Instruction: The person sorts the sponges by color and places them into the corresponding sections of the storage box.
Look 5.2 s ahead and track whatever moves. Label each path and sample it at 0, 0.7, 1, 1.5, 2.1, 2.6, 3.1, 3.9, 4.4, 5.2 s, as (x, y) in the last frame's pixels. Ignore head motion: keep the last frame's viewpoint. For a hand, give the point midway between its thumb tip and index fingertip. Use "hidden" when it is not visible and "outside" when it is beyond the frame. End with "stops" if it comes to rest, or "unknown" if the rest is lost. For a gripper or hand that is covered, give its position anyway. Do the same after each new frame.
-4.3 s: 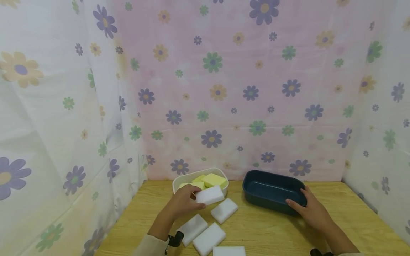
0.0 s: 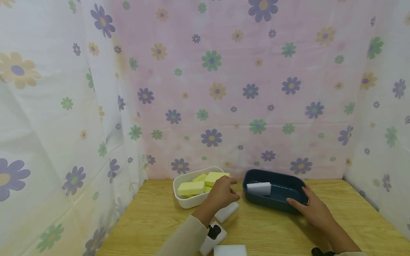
white sponge: (192, 226) (192, 226) (192, 226) (193, 227) (194, 225) (194, 227) (194, 225) (201, 211) (211, 201) (233, 189)
left hand: (234, 190) (204, 207) (194, 215) (187, 224) (186, 229) (187, 232) (185, 230) (193, 216) (201, 201) (220, 190)

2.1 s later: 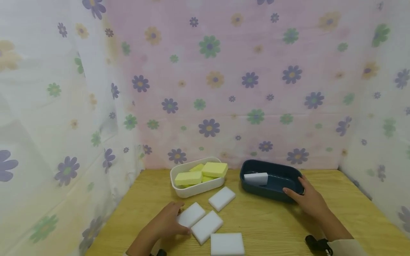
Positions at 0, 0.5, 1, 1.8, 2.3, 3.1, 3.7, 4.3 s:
white sponge: (191, 215) (191, 217) (191, 215) (198, 201) (208, 191) (230, 179) (238, 178) (245, 176)
left hand: (183, 218) (184, 221) (182, 219) (191, 206) (198, 191) (218, 181) (228, 178) (235, 178)

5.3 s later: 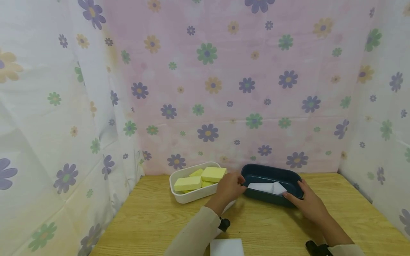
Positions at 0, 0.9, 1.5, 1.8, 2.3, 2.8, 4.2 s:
white sponge: (229, 206) (229, 206) (229, 206) (229, 206) (221, 204) stops
left hand: (240, 185) (224, 185) (208, 193) (209, 198) (210, 209) (209, 211) (213, 208)

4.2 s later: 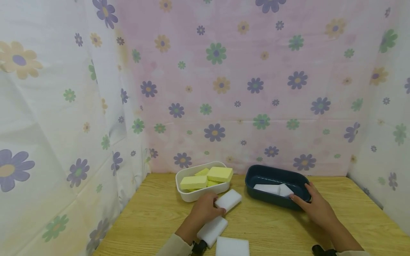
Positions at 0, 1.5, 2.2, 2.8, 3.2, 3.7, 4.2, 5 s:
white sponge: (228, 201) (235, 188) (244, 182) (254, 178) (258, 178) (263, 181) stops
left hand: (219, 208) (223, 192) (231, 184) (241, 181) (245, 180) (251, 181) (252, 182) (246, 183)

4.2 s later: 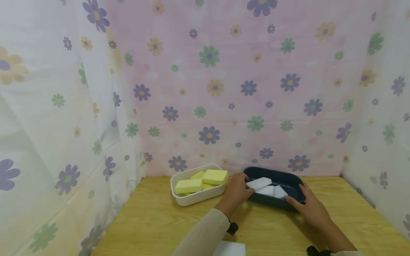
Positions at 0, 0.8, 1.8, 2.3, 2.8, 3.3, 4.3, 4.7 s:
white sponge: (210, 236) (210, 236) (210, 236) (209, 235) (215, 237) (215, 238) (216, 225) (220, 231)
white sponge: (231, 250) (231, 250) (231, 250) (231, 250) (231, 250) (231, 250) (231, 250) outside
left hand: (247, 184) (241, 186) (199, 234) (198, 238) (202, 235) (205, 236) (206, 230) (210, 235)

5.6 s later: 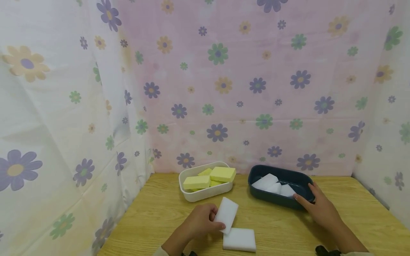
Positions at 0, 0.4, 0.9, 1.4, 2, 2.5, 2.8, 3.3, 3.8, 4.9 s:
white sponge: (226, 215) (227, 209) (236, 197) (243, 188) (255, 177) (261, 180) (265, 178) (281, 182) (283, 187) (285, 188)
white sponge: (240, 240) (240, 232) (246, 223) stops
left hand: (217, 223) (219, 217) (227, 205) (234, 196) (246, 182) (254, 183) (258, 181) (267, 181) (269, 182) (235, 210)

